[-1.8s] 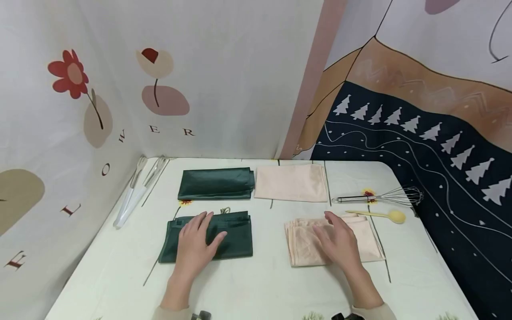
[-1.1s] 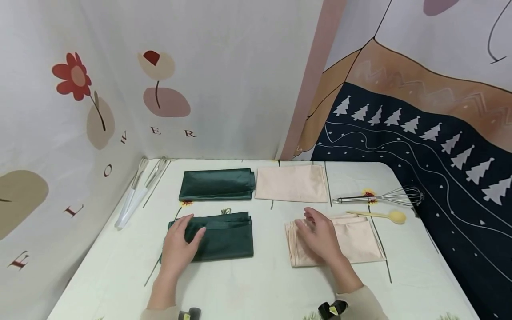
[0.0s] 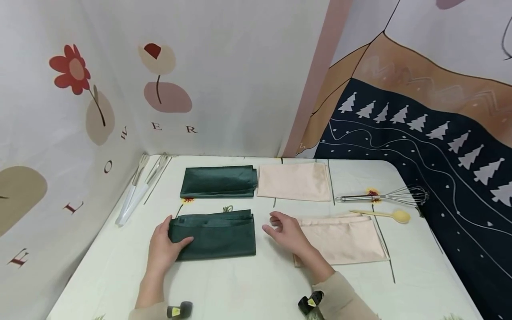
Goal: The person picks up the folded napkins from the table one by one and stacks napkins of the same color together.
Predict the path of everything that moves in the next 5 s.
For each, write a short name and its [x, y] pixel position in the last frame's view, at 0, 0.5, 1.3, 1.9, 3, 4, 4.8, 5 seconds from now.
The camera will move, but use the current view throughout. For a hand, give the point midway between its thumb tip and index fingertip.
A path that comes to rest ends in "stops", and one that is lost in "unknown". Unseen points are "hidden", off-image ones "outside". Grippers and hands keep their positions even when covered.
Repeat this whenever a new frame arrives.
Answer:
folded dark green napkin: [212, 236] [212, 237] [211, 240] [213, 237] [215, 232] [219, 217] [221, 201] [220, 197]
left hand: [171, 228] [170, 228] [164, 231] [168, 233] [171, 231] [174, 215] [178, 198] [178, 195]
right hand: [258, 221] [239, 225] [239, 225] [242, 238] [240, 229] [246, 215] [246, 198] [246, 195]

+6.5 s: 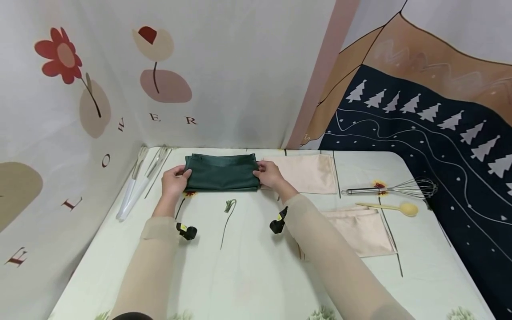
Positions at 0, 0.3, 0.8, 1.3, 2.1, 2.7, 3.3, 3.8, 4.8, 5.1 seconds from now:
left hand: [181, 167] [178, 170] [178, 170] [204, 172] [228, 197] [252, 211] [270, 217] [287, 220] [296, 226] [301, 234]
right hand: [247, 167] [246, 169] [259, 169] [278, 176] [306, 191] [342, 203] [374, 209] [378, 215] [370, 231] [367, 229]

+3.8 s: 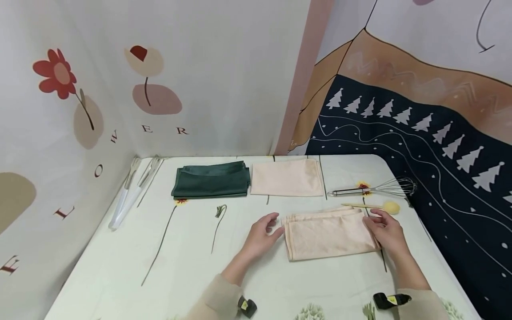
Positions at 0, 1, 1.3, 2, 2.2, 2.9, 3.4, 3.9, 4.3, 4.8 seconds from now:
folded pale pink napkin: [330, 234] [331, 235] [331, 235] [331, 237] [331, 237] [325, 229] [316, 220] [307, 210] [300, 200] [293, 183]
left hand: [275, 222] [284, 227] [289, 235] [288, 237] [288, 238] [281, 229] [273, 217] [265, 207] [259, 197] [251, 181]
right hand: [361, 214] [354, 229] [352, 227] [357, 241] [358, 241] [353, 230] [344, 221] [334, 210] [326, 201] [318, 184]

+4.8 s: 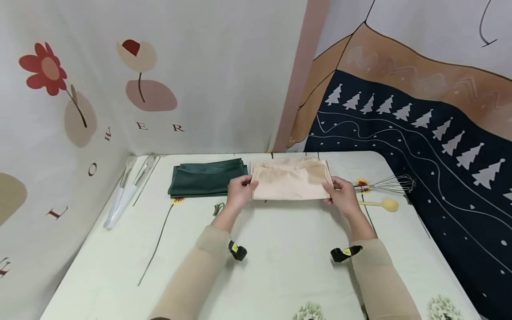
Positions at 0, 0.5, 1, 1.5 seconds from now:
left hand: [249, 179] [248, 171] [247, 165] [250, 171]
right hand: [316, 182] [311, 171] stops

